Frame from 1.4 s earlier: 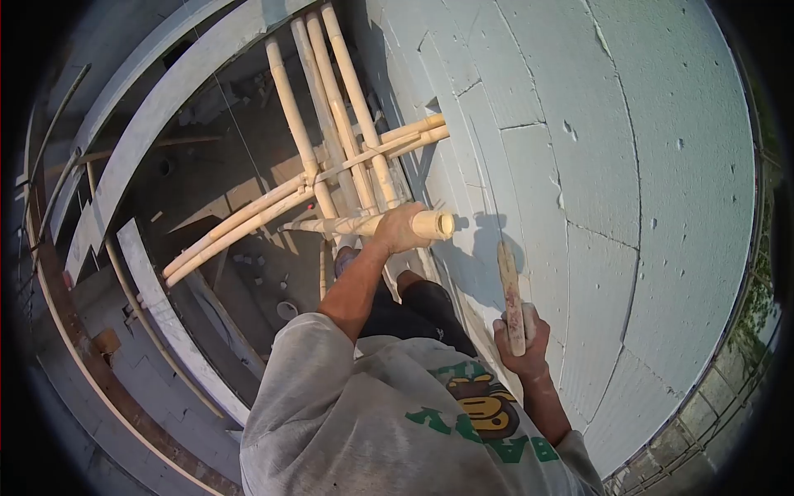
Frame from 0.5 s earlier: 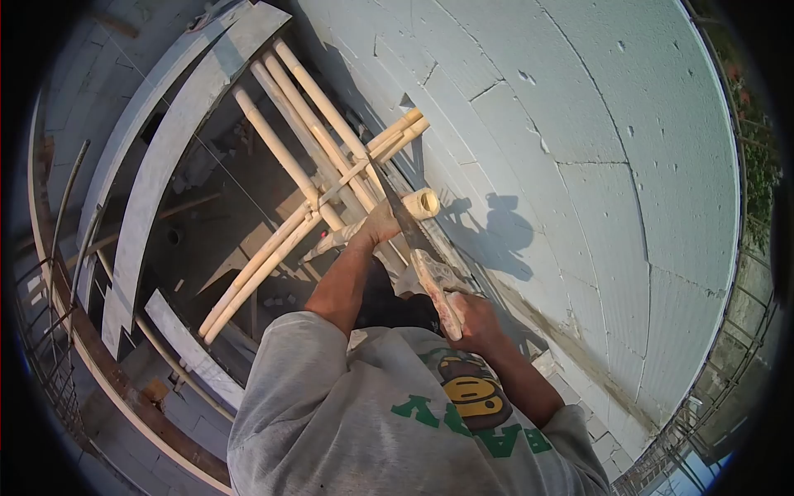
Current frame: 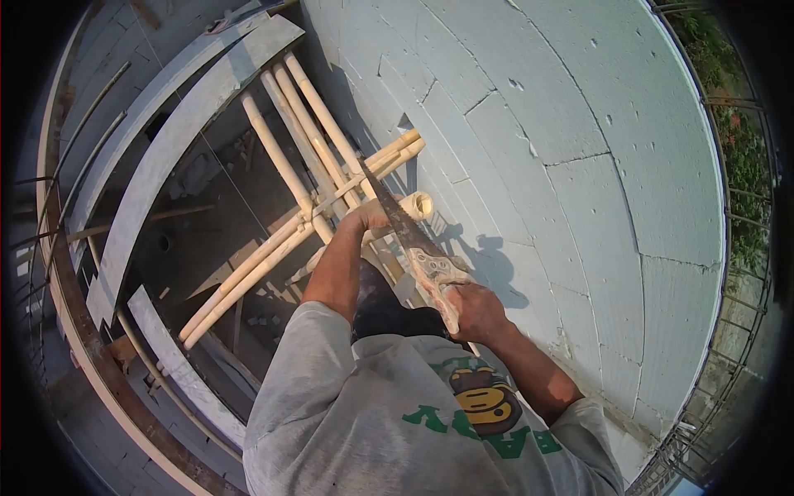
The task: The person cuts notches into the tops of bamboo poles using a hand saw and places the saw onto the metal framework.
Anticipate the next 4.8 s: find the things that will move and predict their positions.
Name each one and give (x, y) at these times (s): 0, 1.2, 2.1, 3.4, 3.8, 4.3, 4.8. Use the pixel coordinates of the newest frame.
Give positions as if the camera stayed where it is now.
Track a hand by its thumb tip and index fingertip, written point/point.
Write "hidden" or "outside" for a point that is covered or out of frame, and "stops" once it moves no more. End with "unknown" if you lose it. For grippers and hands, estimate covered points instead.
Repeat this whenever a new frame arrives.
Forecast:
hand saw with wooden handle: (419, 248) (470, 241) (505, 286) (455, 242) (414, 246) stops
long bamboo pole: (378, 223) (356, 265) (371, 250) (389, 231) (380, 210) stops
left hand: (406, 225)/(410, 209) (374, 281)/(363, 253) (386, 273)/(376, 238) (405, 229)/(385, 220) (392, 224)/(380, 208) (392, 218)/(379, 203) (385, 215)/(379, 205)
right hand: (444, 315)/(450, 302) (481, 305)/(486, 294) (512, 332)/(516, 324) (471, 282)/(474, 270) (443, 280)/(450, 276) (430, 275)/(437, 272) (431, 276)/(436, 272)

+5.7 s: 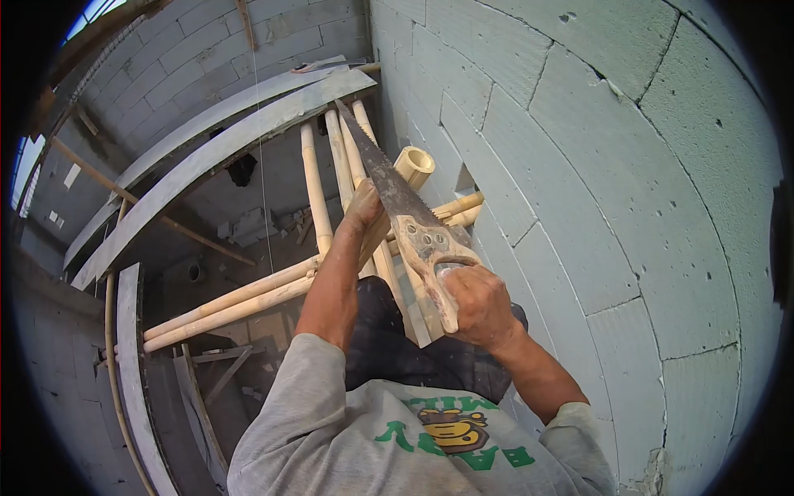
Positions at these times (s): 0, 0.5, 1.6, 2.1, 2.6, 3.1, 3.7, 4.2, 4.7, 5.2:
hand saw with wooden handle: (416, 218) (407, 212) (396, 209) (404, 215) (390, 203) (406, 216) (401, 209) (400, 210) (392, 202) (402, 214)
long bamboo pole: (378, 226) (400, 180) (405, 177) (406, 177) (405, 175) (399, 187) (392, 192) (395, 190) (396, 186) (393, 194)
left hand: (391, 184)/(396, 181) (391, 183)/(402, 190) (399, 201)/(396, 188) (399, 193)/(394, 184) (401, 194)/(394, 185) (389, 179)/(395, 185) (399, 194)/(392, 184) (389, 176)/(398, 190) (390, 178)/(395, 189) (388, 169)/(397, 182)
right hand: (437, 298)/(448, 291) (435, 295)/(447, 287) (433, 284)/(437, 276) (436, 290)/(440, 280) (428, 277)/(428, 266) (436, 294)/(444, 291) (434, 282)/(433, 270) (431, 285)/(436, 277) (435, 279)/(434, 271) (441, 289)/(431, 273)

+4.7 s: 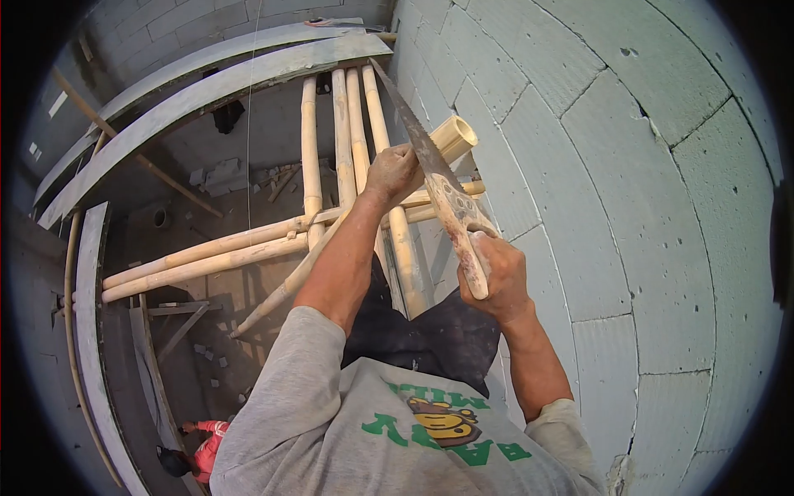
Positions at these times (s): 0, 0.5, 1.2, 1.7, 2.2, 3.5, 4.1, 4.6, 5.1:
hand saw with wooden handle: (439, 176) (446, 190) (429, 164) (432, 163) (435, 170) (444, 182) (449, 190) (471, 231) (475, 230)
long bamboo pole: (422, 159) (417, 166) (415, 166) (434, 148) (433, 147) (412, 156) (414, 159) stops
left hand: (422, 150)/(417, 162) (421, 140)/(421, 155) (423, 147)/(422, 162) (421, 154)/(422, 159) (416, 148)/(420, 159) (430, 173)/(410, 152) stops
right hand: (469, 266)/(472, 257) (473, 277)/(467, 259) (458, 248)/(460, 239) (458, 248)/(461, 241) (462, 253)/(465, 245) (460, 275)/(469, 263) (473, 277)/(474, 266) (488, 314)/(486, 305) (489, 311)/(497, 311)

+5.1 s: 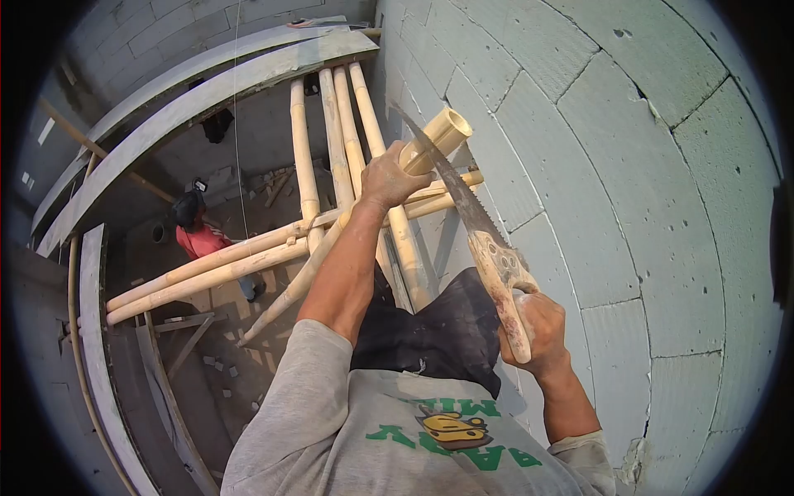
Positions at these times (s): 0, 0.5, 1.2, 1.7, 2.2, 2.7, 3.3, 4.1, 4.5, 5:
hand saw with wooden handle: (480, 227) (471, 218) (461, 214) (476, 243) (460, 214) (421, 159) (455, 211) (439, 190) (438, 183) (471, 254)
long bamboo pole: (414, 157) (416, 164) (416, 164) (417, 164) (416, 163) (432, 150) (413, 163) (429, 154) (428, 151) (413, 169)
left hand: (431, 175)/(409, 158) (435, 181)/(411, 155) (435, 186)/(410, 157) (437, 187)/(411, 158) (432, 181)/(406, 158) (436, 189)/(411, 162) (435, 184)/(411, 159) (433, 183)/(406, 159) (431, 183)/(406, 159) (438, 190)/(408, 163)
right hand: (499, 309)/(508, 309) (495, 307)/(502, 302) (478, 300)/(485, 297) (488, 314)/(497, 314) (482, 302)/(488, 301) (457, 245)/(456, 237) (469, 302)/(482, 301) (463, 274)/(468, 268) (452, 270)/(466, 271) (484, 342)/(496, 343)

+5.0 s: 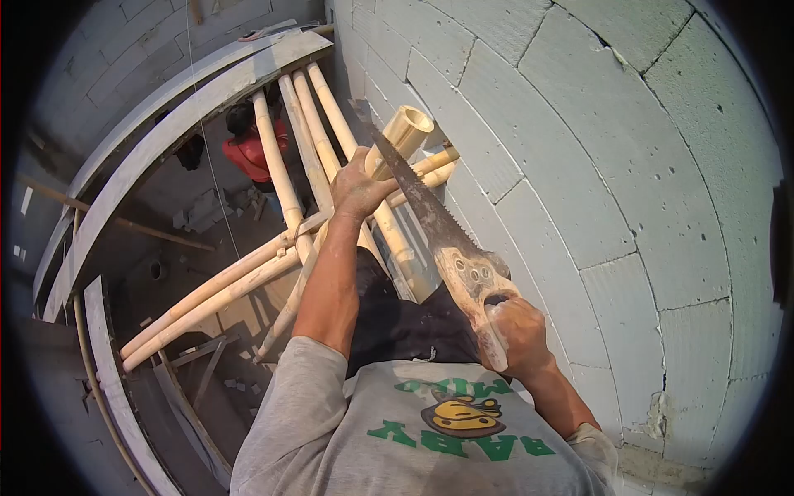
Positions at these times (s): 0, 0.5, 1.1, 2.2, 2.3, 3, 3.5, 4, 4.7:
hand saw with wooden handle: (448, 239) (450, 235) (382, 157) (381, 162) (391, 170) (408, 187) (378, 153) (364, 141) (412, 194)
long bamboo pole: (378, 162) (380, 163) (394, 141) (394, 141) (393, 141) (380, 162) (395, 142) (396, 146) (390, 147)
right hand: (476, 326)/(489, 325) (473, 316)/(488, 316) (427, 257)/(443, 256) (414, 247)/(423, 241) (425, 259)/(438, 251) (442, 270)/(453, 270) (415, 230)/(424, 220) (390, 218)/(399, 205) (448, 281)/(460, 274)

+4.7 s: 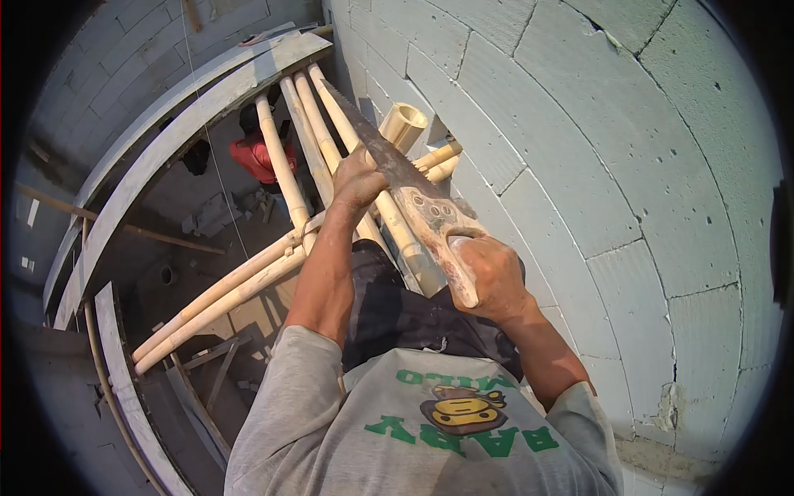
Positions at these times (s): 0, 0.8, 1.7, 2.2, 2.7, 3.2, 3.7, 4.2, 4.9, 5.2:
hand saw with wooden handle: (408, 185) (401, 178) (435, 211) (460, 241) (400, 168) (377, 145) (428, 201) (452, 230) (399, 166) (403, 166)
long bamboo pole: (388, 141) (389, 140) (376, 146) (376, 147) (382, 140) (384, 133) (371, 144) (374, 146) (383, 135) (366, 135)
left hand: (401, 171)/(383, 150) (404, 168)/(378, 148) (398, 166)/(377, 146) (397, 162)/(374, 143) (394, 164)/(370, 146) (393, 161)/(385, 146) (388, 166)/(372, 142) (394, 164)/(379, 144) (399, 167)/(385, 142) (386, 157)/(373, 138)
right hand: (448, 270)/(460, 263) (440, 268)/(450, 256) (467, 294)/(482, 293) (481, 312)/(497, 310) (442, 248)/(449, 242) (412, 228)/(425, 218) (464, 287)/(479, 282) (473, 302)/(486, 295) (437, 249)/(445, 243) (442, 249)/(457, 240)

